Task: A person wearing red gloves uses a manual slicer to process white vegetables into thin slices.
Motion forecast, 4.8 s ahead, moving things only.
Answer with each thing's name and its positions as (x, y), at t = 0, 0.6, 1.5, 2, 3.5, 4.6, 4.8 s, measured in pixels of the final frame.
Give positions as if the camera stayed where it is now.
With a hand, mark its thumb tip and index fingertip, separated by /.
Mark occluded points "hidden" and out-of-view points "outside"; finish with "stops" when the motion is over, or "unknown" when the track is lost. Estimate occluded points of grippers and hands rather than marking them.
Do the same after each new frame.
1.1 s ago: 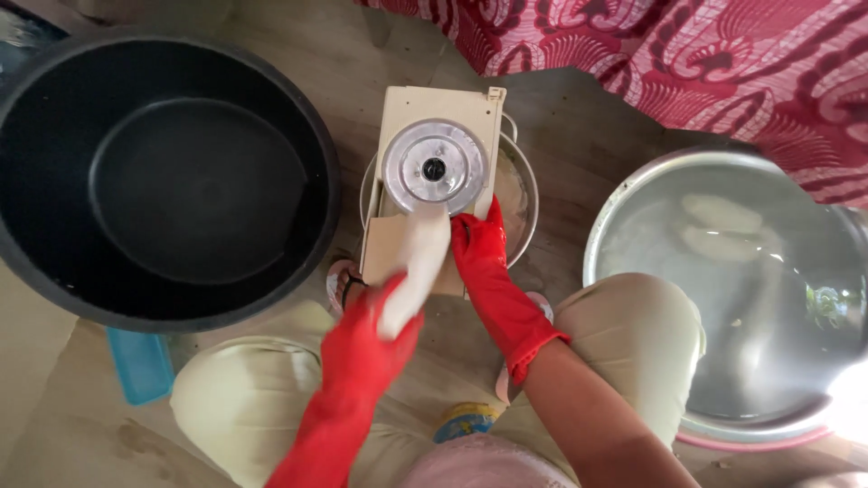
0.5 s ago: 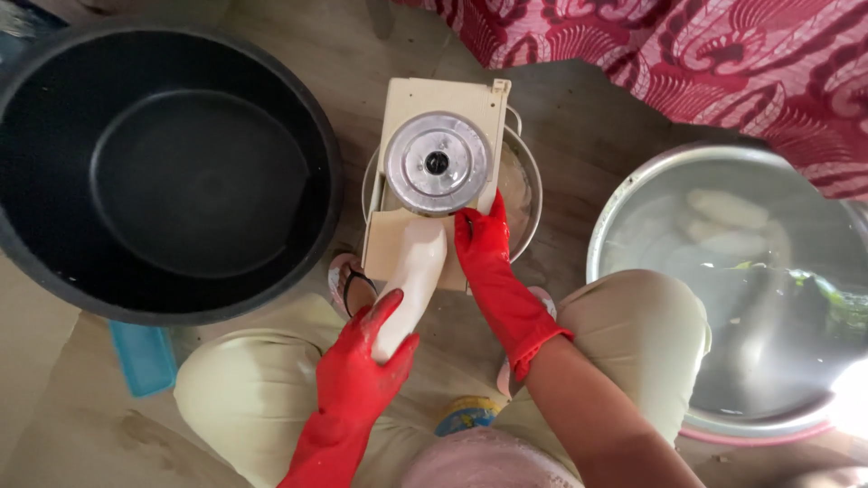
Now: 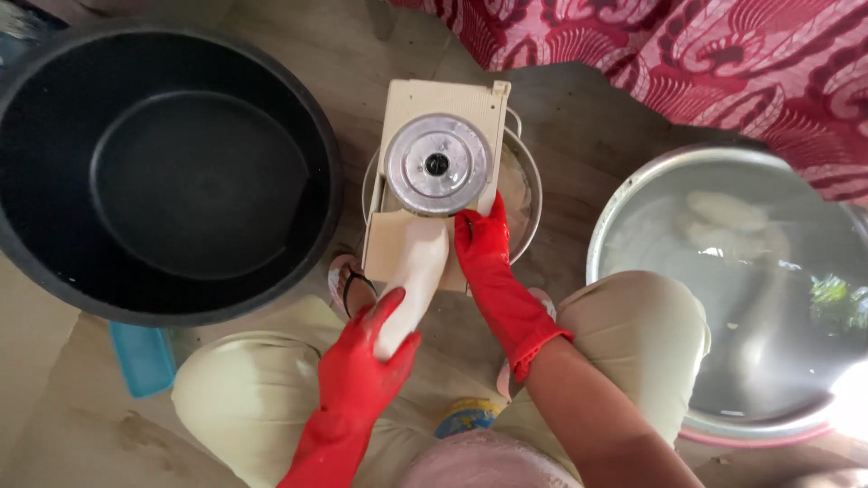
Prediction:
long peeled white vegetable: (414, 286) (419, 283) (408, 211) (419, 239) (358, 204) (353, 182) (360, 170)
left hand: (411, 344)/(395, 296) (423, 331)/(408, 294) (376, 228)/(377, 209) (376, 259)/(353, 214) (403, 199)/(344, 205) (395, 172)/(335, 178) (402, 165)/(337, 168)
right hand: (459, 222)/(457, 212) (461, 211)/(498, 187) (467, 215)/(469, 208) (487, 194)/(483, 170) (460, 231)/(458, 219) (453, 229)/(452, 214) (455, 226)/(487, 181)

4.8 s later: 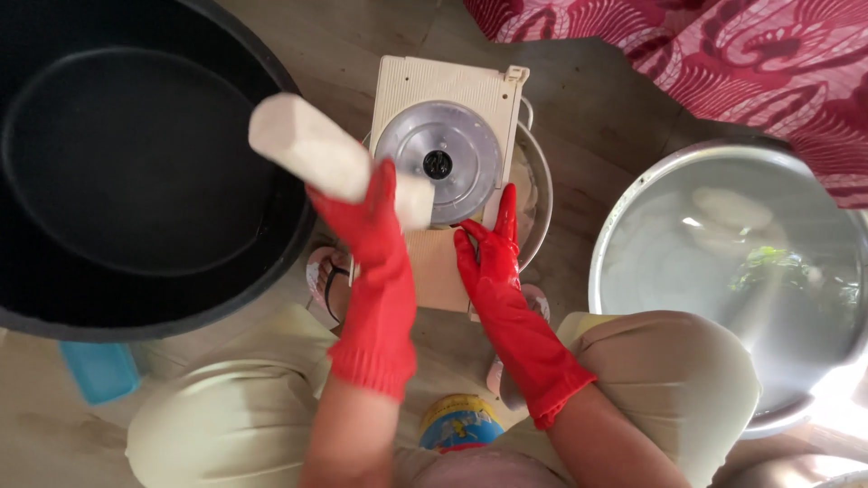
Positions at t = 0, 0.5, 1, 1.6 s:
long peeled white vegetable: (340, 164) (340, 165) (343, 160) (358, 151)
left hand: (392, 160)/(312, 160) (393, 155)/(325, 156) (396, 145)/(321, 153) (412, 143)/(331, 154)
right hand: (455, 236)/(494, 185) (454, 235)/(506, 186) (451, 243)/(473, 198) (461, 231)/(460, 207)

